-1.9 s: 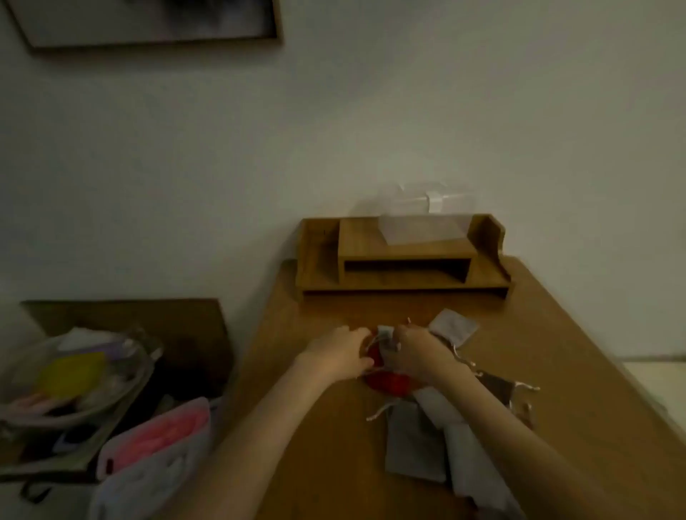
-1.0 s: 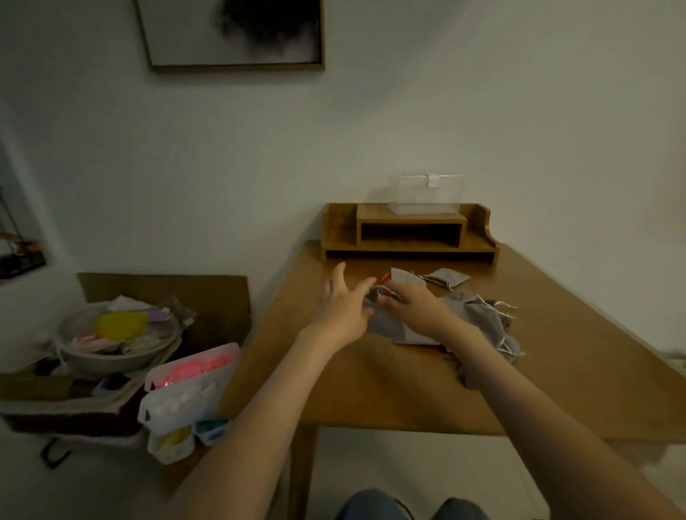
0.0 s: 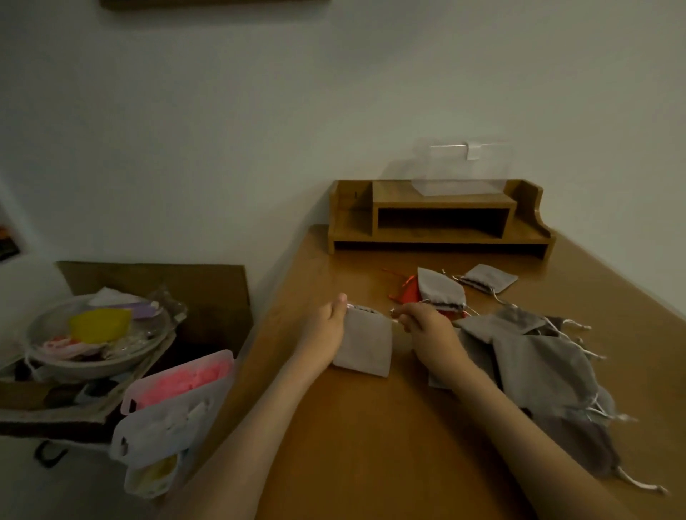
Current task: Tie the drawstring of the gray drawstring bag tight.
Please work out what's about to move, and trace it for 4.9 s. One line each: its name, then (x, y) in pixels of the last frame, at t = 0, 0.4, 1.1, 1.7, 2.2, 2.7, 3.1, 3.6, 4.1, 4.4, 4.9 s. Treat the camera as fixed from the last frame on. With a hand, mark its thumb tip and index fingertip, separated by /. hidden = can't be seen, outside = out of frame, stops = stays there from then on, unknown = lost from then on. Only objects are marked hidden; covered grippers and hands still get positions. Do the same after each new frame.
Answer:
small gray drawstring bag: (364, 341) (379, 341) (373, 369) (385, 350) (403, 333) (380, 371) (371, 378) (370, 371) (367, 384) (367, 381) (397, 392)
left hand: (342, 290)/(352, 319) (352, 301)/(351, 324) (362, 320)/(379, 332) (361, 314)/(364, 323) (352, 312)/(353, 335) (372, 311)/(372, 325) (374, 313)/(371, 332) (369, 307)/(375, 322) (375, 315)/(372, 311) (379, 318)/(374, 329) (397, 325)/(406, 329)
right hand: (403, 311)/(392, 309) (409, 309)/(400, 305) (389, 348)/(393, 351) (398, 305)/(395, 323) (420, 293)/(424, 301) (370, 323)/(370, 328) (374, 329)/(375, 330) (377, 313)/(373, 324) (376, 324)/(373, 325) (382, 316)/(375, 320) (380, 310)/(375, 312)

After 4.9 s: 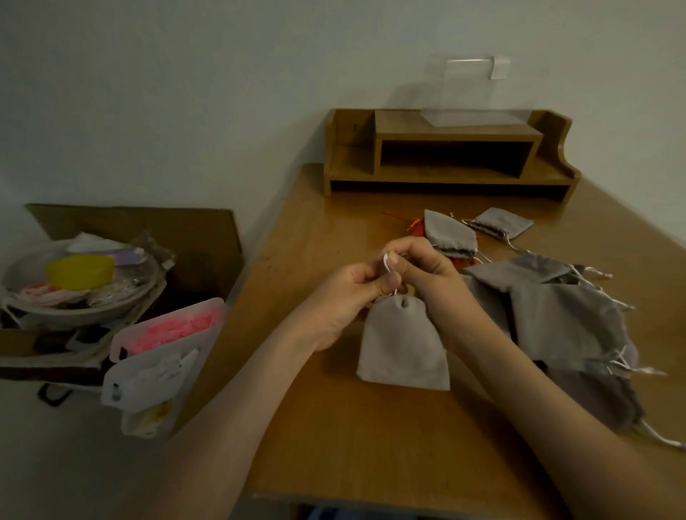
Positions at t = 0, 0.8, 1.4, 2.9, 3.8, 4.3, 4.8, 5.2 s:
small gray drawstring bag: (402, 345) (385, 306) (395, 326) (396, 323) (401, 332) (398, 325) (389, 314) (387, 313)
left hand: (405, 271)/(413, 276) (365, 251)/(380, 258) (376, 266)/(382, 276) (367, 259)/(381, 280) (384, 284)/(384, 284) (376, 267)/(372, 278) (386, 260)/(377, 250) (375, 253)/(366, 251)
right hand: (384, 254)/(378, 257) (388, 261)/(387, 275) (399, 258)/(393, 273) (382, 271)/(376, 270) (382, 281)/(378, 293) (389, 255)/(384, 280) (385, 261)/(376, 268) (385, 262)/(382, 266)

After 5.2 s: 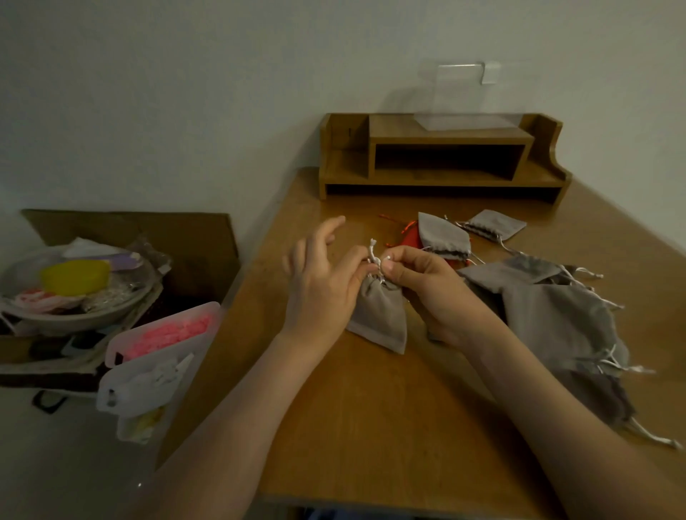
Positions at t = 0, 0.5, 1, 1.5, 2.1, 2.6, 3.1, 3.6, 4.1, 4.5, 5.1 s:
small gray drawstring bag: (381, 315) (392, 297) (393, 300) (383, 304) (365, 308) (371, 309) (374, 310) (374, 312) (379, 308) (368, 294) (360, 295)
left hand: (369, 256)/(360, 254) (366, 262)/(359, 268) (368, 262)/(357, 278) (375, 270)/(375, 263) (366, 265)/(368, 273) (362, 267)/(360, 271) (364, 267)/(368, 268) (356, 265)/(357, 276) (351, 269)/(358, 285) (352, 257)/(357, 272) (349, 265)/(342, 283)
right hand: (379, 264)/(375, 269) (396, 252)/(393, 259) (399, 250)/(395, 252) (398, 255)/(380, 245) (388, 270)/(373, 268) (386, 272)/(381, 269) (389, 268)/(382, 268) (389, 271)/(384, 262) (406, 272)/(399, 254) (394, 250)/(393, 245) (390, 261)/(397, 232)

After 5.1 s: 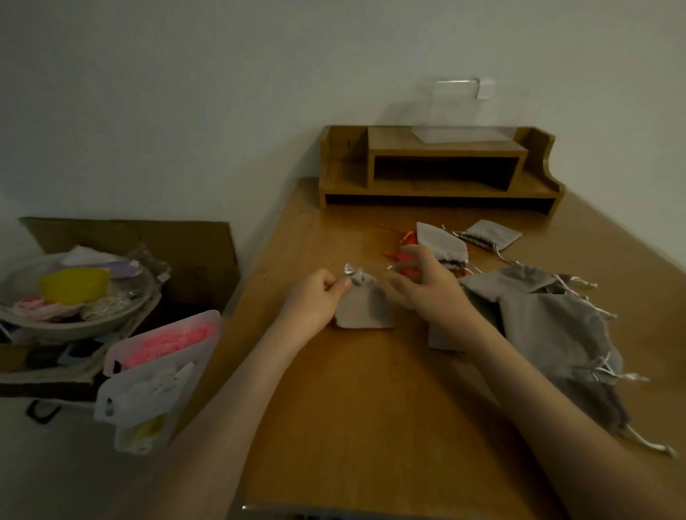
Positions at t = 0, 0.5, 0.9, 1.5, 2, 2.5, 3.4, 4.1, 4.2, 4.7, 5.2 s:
small gray drawstring bag: (363, 305) (361, 298) (339, 280) stops
small gray drawstring bag: (443, 243) (432, 238) (416, 242) (391, 309) (378, 317) (366, 313) (355, 340) (362, 305) stops
left hand: (349, 274)/(343, 292) (366, 258)/(361, 253) (400, 270)/(396, 229) (385, 279)/(401, 276) (357, 272)/(352, 303) (330, 261)/(338, 285) (352, 269)/(343, 300) (314, 258)/(299, 282) (313, 249)/(305, 277) (345, 263)/(353, 252) (347, 259)/(340, 239)
right hand: (390, 270)/(397, 242) (436, 268)/(449, 239) (439, 240)/(433, 232) (401, 264)/(393, 260) (401, 278)/(392, 272) (411, 268)/(403, 275) (393, 298)/(391, 312) (418, 275)/(412, 286) (419, 271)/(413, 281) (408, 286)/(405, 281) (373, 301)/(381, 289)

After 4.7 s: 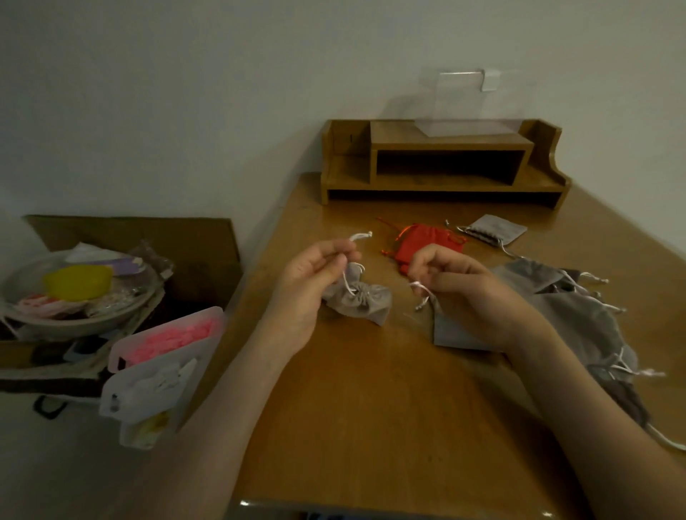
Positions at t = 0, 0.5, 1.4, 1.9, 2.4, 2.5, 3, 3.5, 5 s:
small gray drawstring bag: (362, 301) (361, 300) (392, 369) (391, 367) (391, 351) (395, 350) (400, 354) (403, 370) (399, 348)
left hand: (348, 259)/(356, 247) (349, 255)/(343, 234) (375, 304)/(383, 320) (388, 288)/(387, 317) (368, 273)/(383, 294) (368, 273)/(380, 296) (369, 282)/(380, 306) (378, 287)/(384, 316) (367, 285)/(367, 285)
right hand: (412, 281)/(409, 277) (376, 297)/(384, 285) (389, 290)/(381, 293) (382, 272)/(396, 244) (368, 305)/(370, 302) (376, 304)/(371, 303) (394, 273)/(386, 276) (384, 291)/(387, 236) (373, 293)/(373, 304)

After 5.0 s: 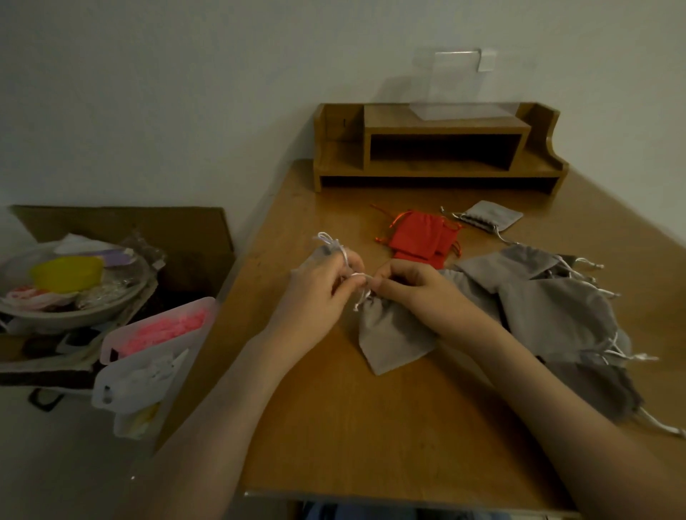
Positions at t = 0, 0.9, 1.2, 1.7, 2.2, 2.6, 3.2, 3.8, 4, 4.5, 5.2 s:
small gray drawstring bag: (392, 336) (363, 327) (368, 307) (375, 302) (365, 340) (363, 321) (369, 328) (370, 314) (365, 314) (370, 312) (371, 320)
left hand: (360, 272)/(360, 272) (373, 272)/(376, 265) (335, 257)/(348, 247) (339, 260)/(345, 276) (362, 254)/(371, 291) (364, 249)/(374, 229) (371, 270)/(379, 270) (370, 258)/(389, 256) (367, 257)/(390, 259) (376, 260)/(379, 261) (360, 248)/(377, 257)
right hand: (366, 281)/(366, 292) (383, 267)/(373, 276) (401, 268)/(400, 270) (422, 249)/(419, 254) (365, 294)/(365, 296) (370, 277)/(375, 285) (377, 278)/(378, 289) (379, 266)/(362, 253) (374, 271)/(362, 245) (392, 255)/(374, 253) (380, 274)/(384, 288)

